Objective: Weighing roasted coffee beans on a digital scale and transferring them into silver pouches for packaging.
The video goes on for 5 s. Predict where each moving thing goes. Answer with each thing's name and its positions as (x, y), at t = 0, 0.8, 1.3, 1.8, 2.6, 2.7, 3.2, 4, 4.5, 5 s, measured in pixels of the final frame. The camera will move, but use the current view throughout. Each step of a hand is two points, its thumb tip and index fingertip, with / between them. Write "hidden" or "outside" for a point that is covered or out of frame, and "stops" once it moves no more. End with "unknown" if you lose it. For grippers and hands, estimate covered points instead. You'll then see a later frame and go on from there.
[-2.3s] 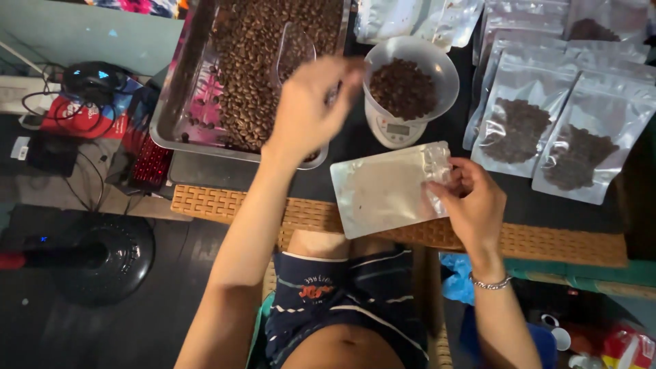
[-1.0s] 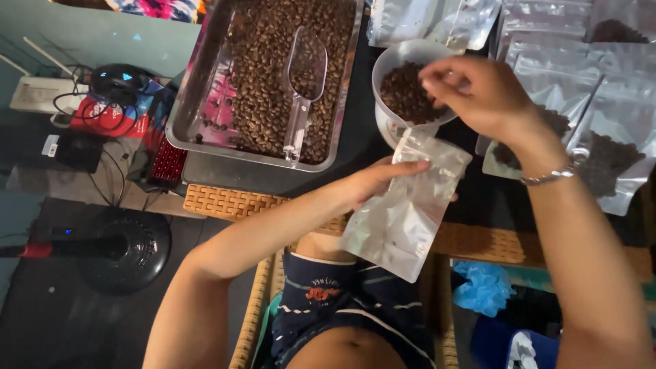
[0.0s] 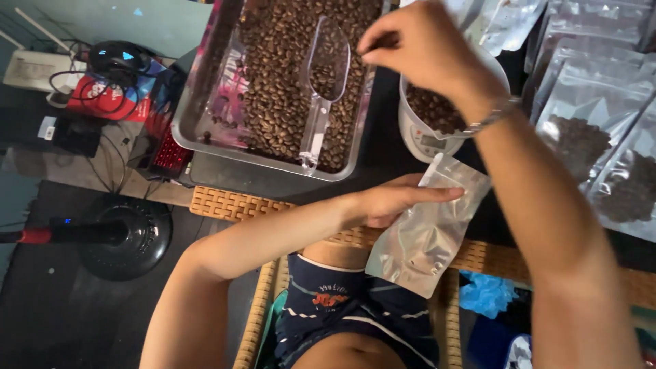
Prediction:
silver zip pouch with clear front: (428, 225) (436, 218) (438, 252) (435, 208) (440, 190) (441, 191) stops
translucent plastic weighing bowl: (451, 94) (451, 94) (451, 94) (461, 81) (500, 60) (504, 63) (513, 68) (517, 70) stops
left hand: (458, 195)/(460, 199) (459, 189)/(457, 197) (461, 242)/(471, 239) (450, 168)/(449, 164) (448, 155)/(451, 157) (449, 156)/(451, 159) (451, 154)/(439, 144) (454, 154)/(447, 146) (453, 153)/(439, 147) (454, 155)/(455, 148)
right hand: (363, 60)/(358, 50) (466, 43)/(466, 39) (514, 108)/(525, 90) (505, 94)/(489, 88) (561, 81)/(538, 53) (564, 86)/(545, 54) (575, 91)/(561, 53) (578, 88)/(568, 55) (579, 90)/(569, 55) (581, 90)/(565, 60)

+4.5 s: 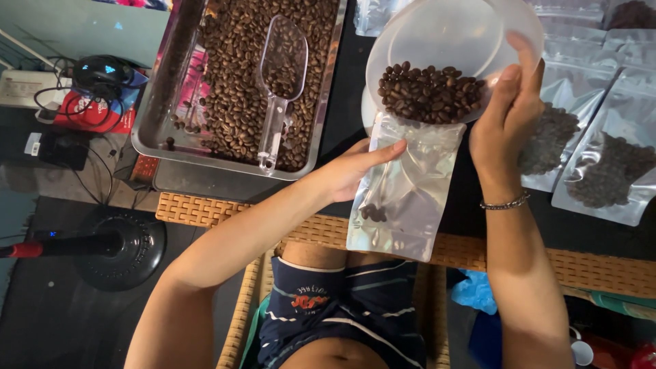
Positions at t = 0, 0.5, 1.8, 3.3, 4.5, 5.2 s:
translucent plastic weighing bowl: (454, 56) (457, 59) (460, 60) (467, 72) (439, 64) (450, 75)
left hand: (402, 146)/(402, 141) (403, 148)/(415, 141) (401, 148)/(410, 139) (408, 157)/(424, 146) (399, 143)/(424, 152) (403, 153)/(417, 148)
right hand: (515, 72)/(508, 37) (517, 72)/(506, 42) (525, 74)/(518, 41) (556, 104)/(539, 50) (523, 85)/(494, 41) (534, 105)/(496, 70)

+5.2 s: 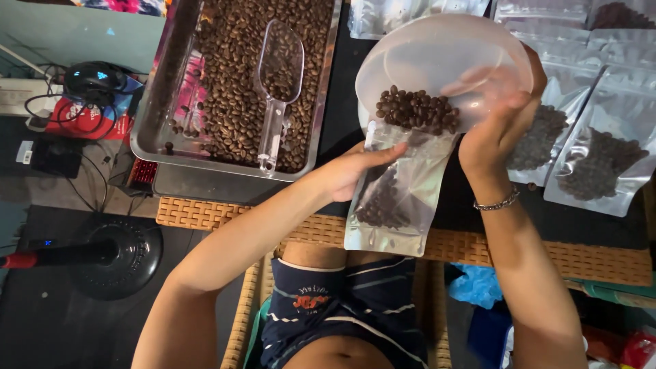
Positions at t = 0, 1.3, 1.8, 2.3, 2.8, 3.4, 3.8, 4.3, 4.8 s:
silver zip pouch with clear front: (399, 188) (396, 187) (395, 189) (397, 200) (396, 199) (413, 204) (459, 210) (423, 202) (363, 138)
translucent plastic weighing bowl: (444, 74) (447, 86) (454, 60) (399, 75) (403, 80) (409, 76) stops
left hand: (399, 151)/(413, 146) (370, 109)/(422, 122) (369, 107)/(421, 115) (375, 120)/(417, 135) (373, 115)/(421, 132) (405, 130)/(425, 154) (466, 132)/(487, 167) (408, 112)/(443, 143) (313, 65)/(332, 50)
right hand: (524, 101)/(487, 69) (527, 128)/(531, 63) (536, 94)/(492, 62) (450, 64)/(420, 83) (458, 60)/(432, 83) (596, 169)/(588, 162) (535, 193)/(552, 182) (487, 152)/(496, 143) (449, 81)/(422, 80)

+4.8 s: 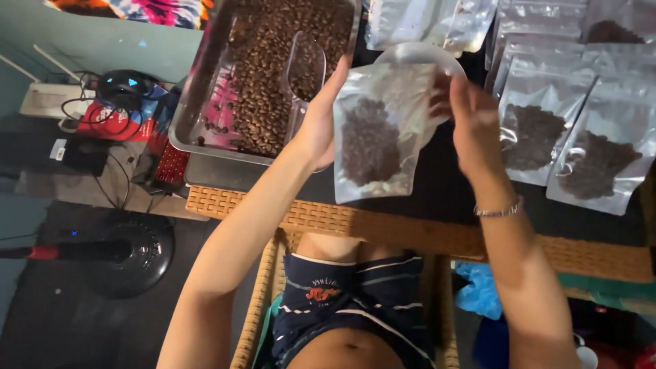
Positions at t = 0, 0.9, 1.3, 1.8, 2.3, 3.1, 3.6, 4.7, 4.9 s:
silver zip pouch with clear front: (379, 131) (414, 138) (426, 138) (450, 136) (526, 141) (543, 137) (537, 138) (525, 142) (525, 142)
left hand: (340, 63)/(352, 55) (412, 100)/(404, 111) (444, 106)/(431, 114) (454, 98)/(446, 114) (529, 115)/(505, 86) (522, 157)/(496, 102) (538, 185)/(555, 139) (339, 125)/(321, 113) (300, 142)/(269, 111)
right hand: (456, 80)/(432, 81) (448, 98)/(450, 110) (442, 99)/(449, 107) (504, 94)/(493, 117) (612, 99)/(584, 115) (614, 159)/outside (604, 158)/(630, 133) (534, 160)/(552, 134) (422, 156)/(426, 139)

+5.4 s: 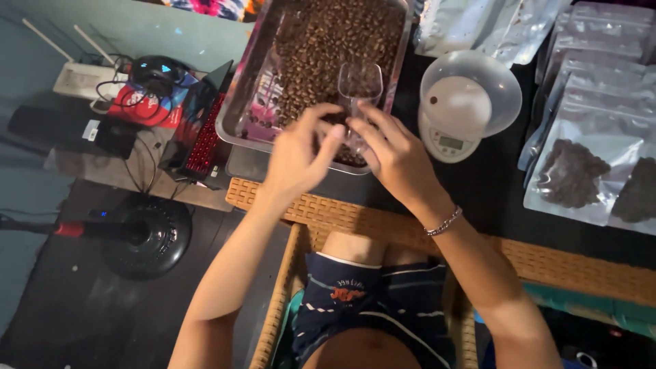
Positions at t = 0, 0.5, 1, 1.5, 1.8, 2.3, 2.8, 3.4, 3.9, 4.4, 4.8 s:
clear plastic scoop: (359, 97) (382, 109) (367, 150) (341, 121) (352, 94) (357, 77) (365, 80) (377, 104) (489, 94) (546, 81) (561, 90)
left hand: (342, 133)/(341, 112) (323, 131)/(313, 108) (305, 143)/(305, 109) (294, 141)/(309, 107) (305, 144)/(315, 111) (310, 141)/(318, 119) (313, 137)/(319, 120) (318, 90)/(315, 75) (430, 82)/(419, 60) (452, 55)/(444, 40) (436, 78)/(425, 65)
right hand: (355, 137)/(347, 119) (397, 126)/(404, 105) (376, 156)/(385, 135) (326, 152)/(328, 137) (333, 121)/(338, 108) (327, 107)/(343, 81) (363, 132)/(371, 108) (419, 174)/(413, 141) (596, 106)/(568, 111) outside outside

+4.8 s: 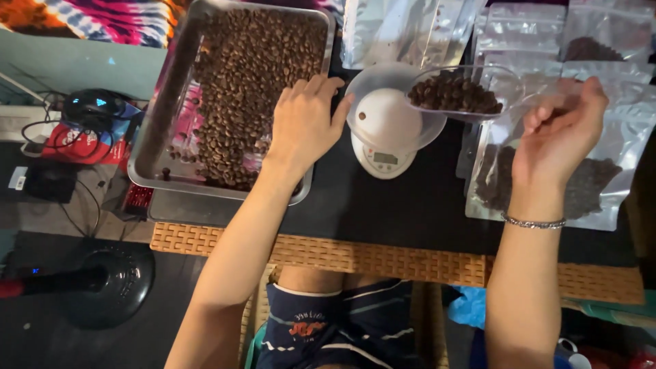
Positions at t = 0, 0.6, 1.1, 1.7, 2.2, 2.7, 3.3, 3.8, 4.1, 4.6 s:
clear plastic scoop: (486, 93) (477, 98) (481, 100) (492, 100) (487, 106) (504, 95) (476, 89) (478, 99) (496, 101) (504, 102)
right hand: (592, 87)/(565, 96) (577, 87)/(552, 94) (582, 88)/(556, 95) (597, 91)/(568, 95) (586, 90)/(567, 97) (614, 94)/(589, 100) (572, 82)/(543, 90) (584, 85)/(559, 97) (608, 89)/(578, 100) (617, 93)/(587, 100)

